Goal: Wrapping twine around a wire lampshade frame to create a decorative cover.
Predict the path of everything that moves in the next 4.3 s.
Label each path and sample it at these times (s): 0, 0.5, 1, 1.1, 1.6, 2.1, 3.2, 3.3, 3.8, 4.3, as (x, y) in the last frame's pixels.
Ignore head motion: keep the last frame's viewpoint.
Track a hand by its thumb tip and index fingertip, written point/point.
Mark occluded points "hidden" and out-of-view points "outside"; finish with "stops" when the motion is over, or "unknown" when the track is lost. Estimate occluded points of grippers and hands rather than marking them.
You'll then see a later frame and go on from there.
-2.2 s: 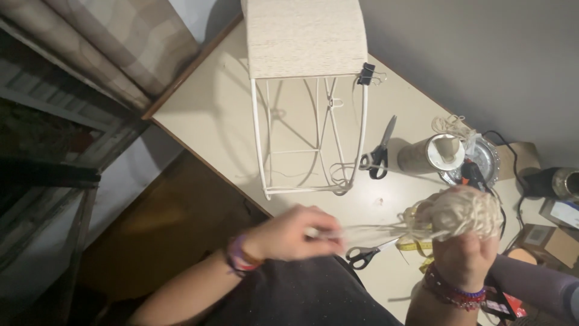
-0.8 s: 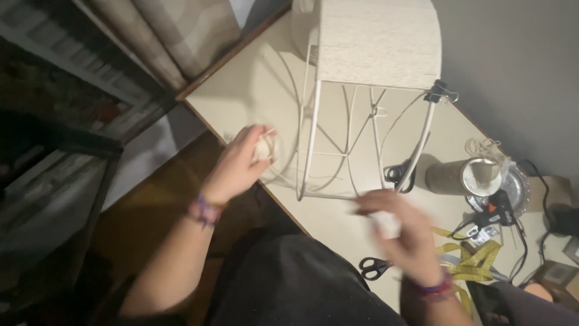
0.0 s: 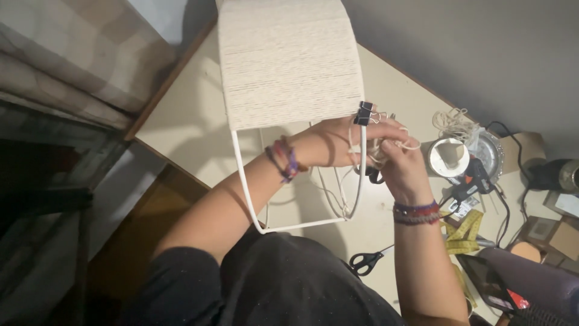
loose bundle of cream twine: (382, 149) (443, 205) (358, 266) (361, 268) (374, 205) (358, 220) stops
left hand: (365, 158)/(399, 140) (244, 217)/(247, 223) (365, 248)/(389, 237) (368, 269)/(389, 268) (278, 229)/(278, 219) (248, 206)/(253, 198) (311, 186)/(333, 174) (284, 179)/(305, 174) (266, 171)/(284, 181) (266, 175)/(283, 189)
right hand: (386, 141)/(377, 126) (463, 188)/(442, 171) (355, 260)/(352, 250) (358, 251)/(359, 247) (363, 207)/(381, 207) (357, 217)/(366, 204) (380, 113)/(368, 145) (382, 115)/(374, 149) (369, 153)/(360, 165) (369, 151)/(358, 149)

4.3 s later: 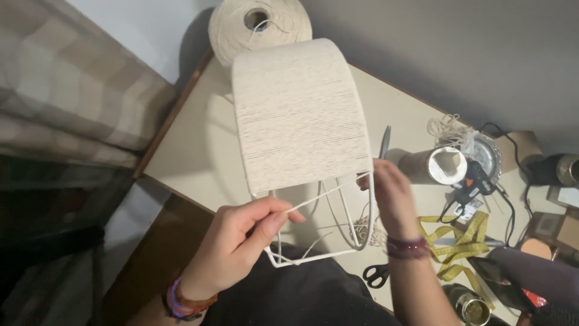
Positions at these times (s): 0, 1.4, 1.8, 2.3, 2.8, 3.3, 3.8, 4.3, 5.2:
white wire lampshade frame partly wrapped in twine: (306, 161) (318, 153) (315, 159) (309, 162) (311, 165) (313, 159) (320, 161) (322, 158) (323, 147)
loose bundle of cream twine: (368, 232) (368, 232) (368, 232) (346, 235) (321, 239) stops
left hand: (284, 214)/(300, 224) (277, 188)/(294, 181) (255, 201)/(266, 200) (258, 218)/(280, 229) (254, 216)/(254, 237) (231, 201)/(240, 213) (272, 178)/(272, 176) (195, 174)/(202, 178) (265, 246)/(262, 243)
right hand: (374, 169)/(363, 168) (372, 187)/(356, 189) (391, 161)/(386, 167) (307, 221)/(311, 222) (428, 214)/(427, 230) (354, 201)/(346, 188) (358, 210)/(332, 182) (346, 207)/(326, 195) (351, 169)/(347, 193)

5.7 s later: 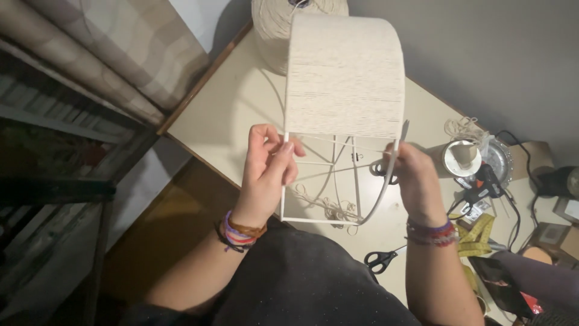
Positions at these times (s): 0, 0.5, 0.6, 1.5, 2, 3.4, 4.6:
white wire lampshade frame partly wrapped in twine: (344, 129) (341, 128) (342, 128) (343, 120) (337, 122) (335, 124) (325, 122)
loose bundle of cream twine: (337, 211) (337, 211) (337, 211) (306, 209) (301, 207) (298, 209) (294, 207)
left hand: (286, 143)/(273, 141) (294, 160)/(311, 166) (310, 162)/(325, 170) (311, 165)/(310, 187) (304, 164)/(298, 188) (299, 164)/(292, 184) (290, 162)/(286, 182)
right hand: (396, 149)/(387, 164) (397, 153)/(387, 157) (351, 177)/(345, 170) (445, 171)/(442, 159) (405, 195)/(391, 187) (430, 155)/(424, 157) (383, 159)/(377, 160)

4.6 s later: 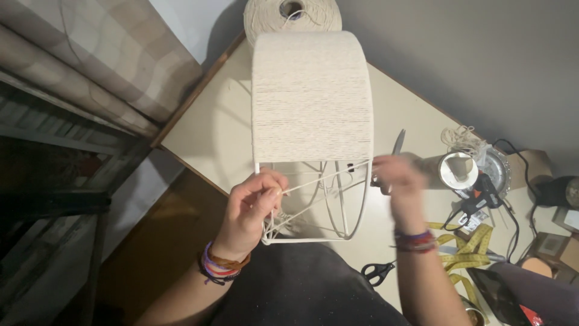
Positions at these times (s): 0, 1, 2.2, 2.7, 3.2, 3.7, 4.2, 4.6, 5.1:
loose bundle of cream twine: (288, 223) (330, 235) (295, 223) (291, 223) (283, 223) (291, 222) (287, 218) stops
left hand: (277, 188)/(274, 207) (279, 189)/(274, 210) (277, 191)/(272, 211) (265, 196)/(268, 198) (246, 168)/(247, 168) (340, 165)/(344, 156) (262, 171)/(246, 163) (258, 177)/(270, 191) (269, 179)/(288, 196)
right hand: (376, 176)/(370, 177) (364, 188)/(356, 161) (416, 151)/(406, 160) (367, 179)/(363, 200) (376, 177)/(369, 197) (349, 191)/(330, 159) (387, 156)/(376, 169) (372, 164)/(370, 166) (297, 225)/(272, 194)

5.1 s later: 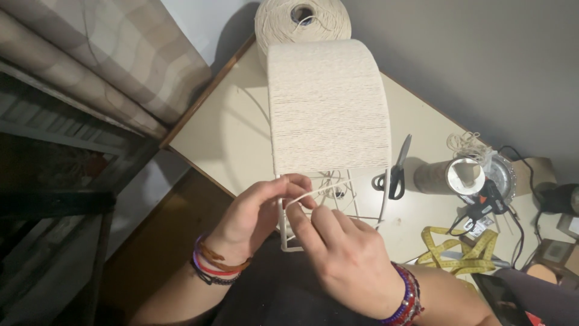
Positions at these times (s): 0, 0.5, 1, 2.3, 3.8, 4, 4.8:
loose bundle of cream twine: (302, 223) (301, 223) (296, 222) (305, 225) hidden (304, 224) (336, 231)
left hand: (288, 182)/(307, 200) (266, 177)/(270, 198) (255, 169)/(261, 179) (252, 183)/(241, 155) (292, 189)/(307, 193) (298, 192)/(302, 212) (266, 183)/(274, 203)
right hand: (318, 228)/(294, 198) (446, 208)/(455, 216) (371, 180)/(362, 198) (375, 197)/(353, 188) (310, 219)/(299, 205) (308, 250)/(288, 231) (372, 186)/(369, 184)

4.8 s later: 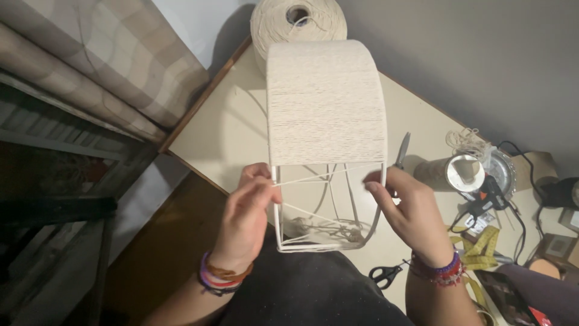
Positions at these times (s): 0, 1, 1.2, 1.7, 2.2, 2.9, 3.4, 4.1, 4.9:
white wire lampshade frame partly wrapped in twine: (327, 152) (334, 158) (331, 155) (331, 149) (333, 156) (335, 155) (337, 150) (334, 160) (335, 171)
loose bundle of cream twine: (335, 232) (349, 237) (342, 237) (347, 238) (353, 239) (350, 236) (350, 233) (313, 242) (361, 260)
left hand: (264, 186)/(273, 205) (311, 180)/(315, 180) (252, 189)/(263, 202) (369, 251)/(374, 264) (338, 250)/(338, 249) (283, 181)/(293, 182) (294, 202)/(283, 190) (387, 270)/(365, 268) (281, 245)/(290, 252)
right hand: (370, 186)/(367, 184) (371, 200)/(334, 177) (369, 197)/(338, 185) (374, 182)/(351, 187) (389, 188)/(354, 191) (394, 166)/(385, 174) (393, 164)/(387, 169) (391, 178)/(389, 182) (388, 191)/(389, 194)

